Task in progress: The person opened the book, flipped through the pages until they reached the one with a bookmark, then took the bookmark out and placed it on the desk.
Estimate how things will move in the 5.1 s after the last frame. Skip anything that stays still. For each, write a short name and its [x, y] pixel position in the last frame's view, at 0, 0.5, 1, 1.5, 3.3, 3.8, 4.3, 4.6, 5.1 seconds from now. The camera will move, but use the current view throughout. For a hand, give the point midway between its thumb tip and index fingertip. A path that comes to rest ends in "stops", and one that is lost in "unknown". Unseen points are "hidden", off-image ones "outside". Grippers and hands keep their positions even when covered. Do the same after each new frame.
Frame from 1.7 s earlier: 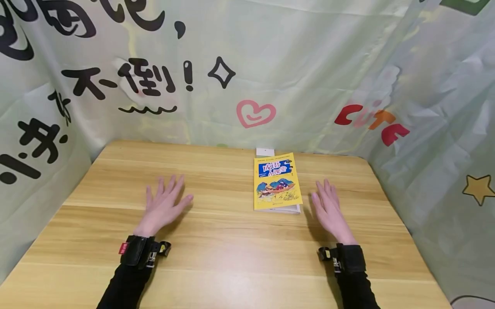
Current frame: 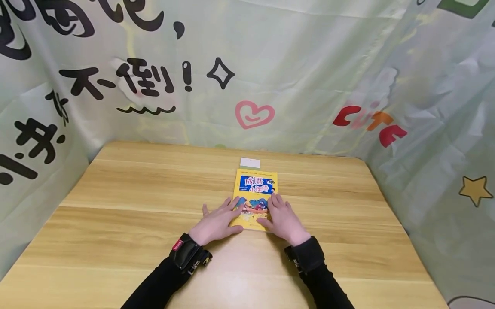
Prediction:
yellow paperback book: [254, 199] [246, 208] stops
left hand: [247, 217] [239, 228] [238, 231] [239, 232] [240, 236] [240, 236] [243, 240] stops
right hand: [267, 209] [256, 224] [257, 234] [258, 237] unknown

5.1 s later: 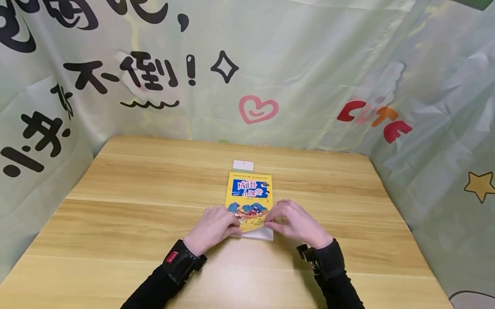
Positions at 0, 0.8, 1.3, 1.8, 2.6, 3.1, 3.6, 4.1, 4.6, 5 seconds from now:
yellow paperback book: [250, 203] [250, 204] [250, 203] [250, 200] [245, 202] [230, 200] stops
left hand: [247, 234] [246, 232] [260, 229] [259, 225] [231, 186] [223, 207] [240, 218] [245, 228] [247, 205] [225, 186]
right hand: [269, 228] [269, 230] [267, 233] [271, 216] [232, 216] [235, 234] [262, 229] [267, 227] [256, 207] [239, 214]

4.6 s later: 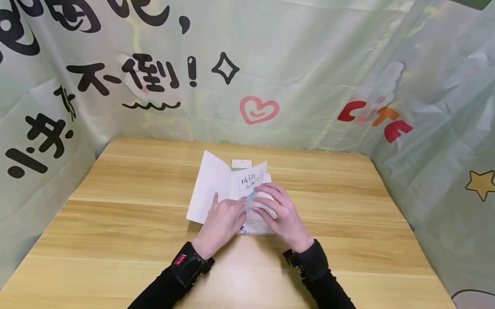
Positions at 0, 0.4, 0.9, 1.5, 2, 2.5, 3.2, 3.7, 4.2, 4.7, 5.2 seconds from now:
left hand: [248, 205] [226, 186] [215, 200] [231, 213] [241, 222] unknown
right hand: [257, 207] [241, 214] [225, 238] [252, 234] [260, 231] [266, 231] [266, 229] [261, 229] [266, 231] [262, 209] [254, 209]

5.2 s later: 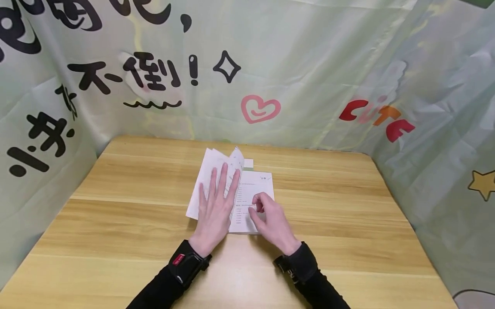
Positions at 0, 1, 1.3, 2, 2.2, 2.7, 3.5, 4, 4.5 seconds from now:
left hand: [234, 192] [242, 216] [245, 221] [246, 218] [244, 217] [241, 202] [232, 204] [245, 219] [247, 221]
right hand: [255, 208] [254, 228] [258, 229] [260, 218] [262, 212] [259, 205] [256, 228] [259, 229] [261, 224]

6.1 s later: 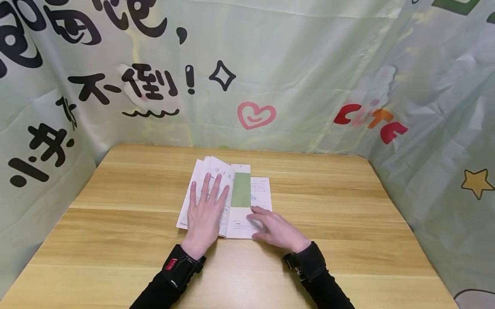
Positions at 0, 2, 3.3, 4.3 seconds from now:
green and white bookmark: [241, 191] [242, 191] [289, 198] hidden
left hand: [223, 199] [235, 215] [235, 216] unknown
right hand: [253, 228] [250, 186] [297, 192] unknown

